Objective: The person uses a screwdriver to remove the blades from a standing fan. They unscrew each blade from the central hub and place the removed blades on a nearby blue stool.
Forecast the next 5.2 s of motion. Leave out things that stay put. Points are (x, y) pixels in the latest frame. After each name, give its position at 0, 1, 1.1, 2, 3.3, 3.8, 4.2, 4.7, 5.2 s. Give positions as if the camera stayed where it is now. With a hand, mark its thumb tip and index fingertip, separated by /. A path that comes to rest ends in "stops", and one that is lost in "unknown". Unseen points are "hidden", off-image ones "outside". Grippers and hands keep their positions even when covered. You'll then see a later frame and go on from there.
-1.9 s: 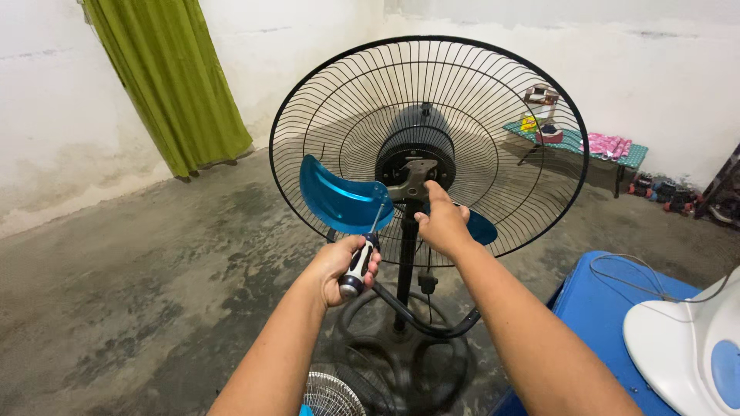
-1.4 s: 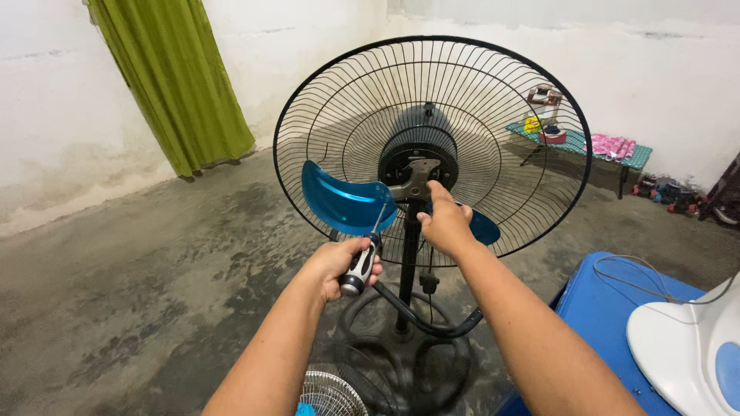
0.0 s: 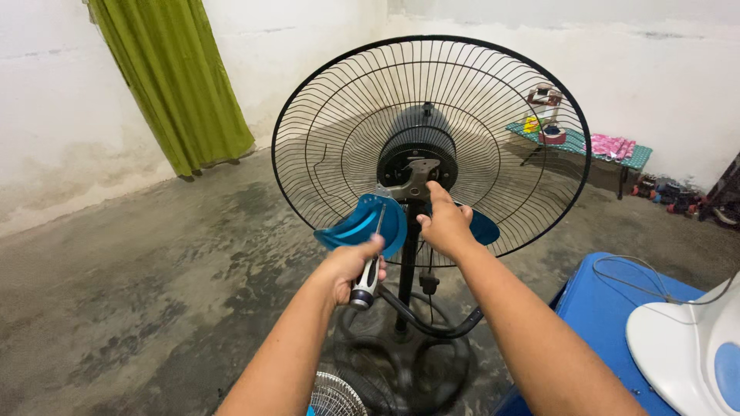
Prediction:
screwdriver with black and white handle: (371, 261) (374, 258) (374, 259) (394, 252) (429, 178) stops
blue metal fan blade: (368, 228) (393, 233) (393, 233) (393, 233) (396, 240) (395, 240) (398, 241) (391, 238) (398, 240)
left hand: (381, 237)/(383, 254) (386, 238)/(383, 248) (382, 238)/(381, 249) (403, 240)/(403, 240) (383, 218)/(380, 214) (384, 213)/(376, 213) (378, 210)/(380, 220) stops
right hand: (422, 221)/(431, 183) (420, 222)/(423, 196) (421, 222)/(423, 196) (414, 206)/(415, 207) (424, 185)/(423, 158) (424, 188)/(420, 158) (423, 186)/(419, 157) (424, 187)/(420, 157) (425, 192)/(430, 152)

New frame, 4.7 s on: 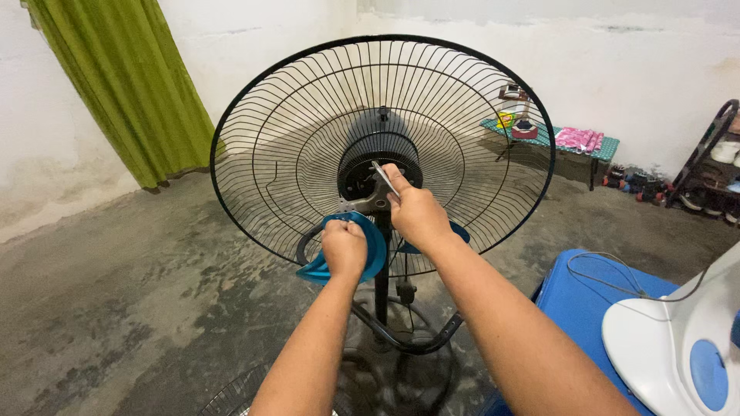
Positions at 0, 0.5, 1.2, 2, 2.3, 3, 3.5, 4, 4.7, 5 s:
screwdriver with black and white handle: (393, 188) (394, 191) (390, 227) stops
right hand: (390, 196)/(385, 164) (392, 201)/(395, 160) (392, 238)/(392, 235) stops

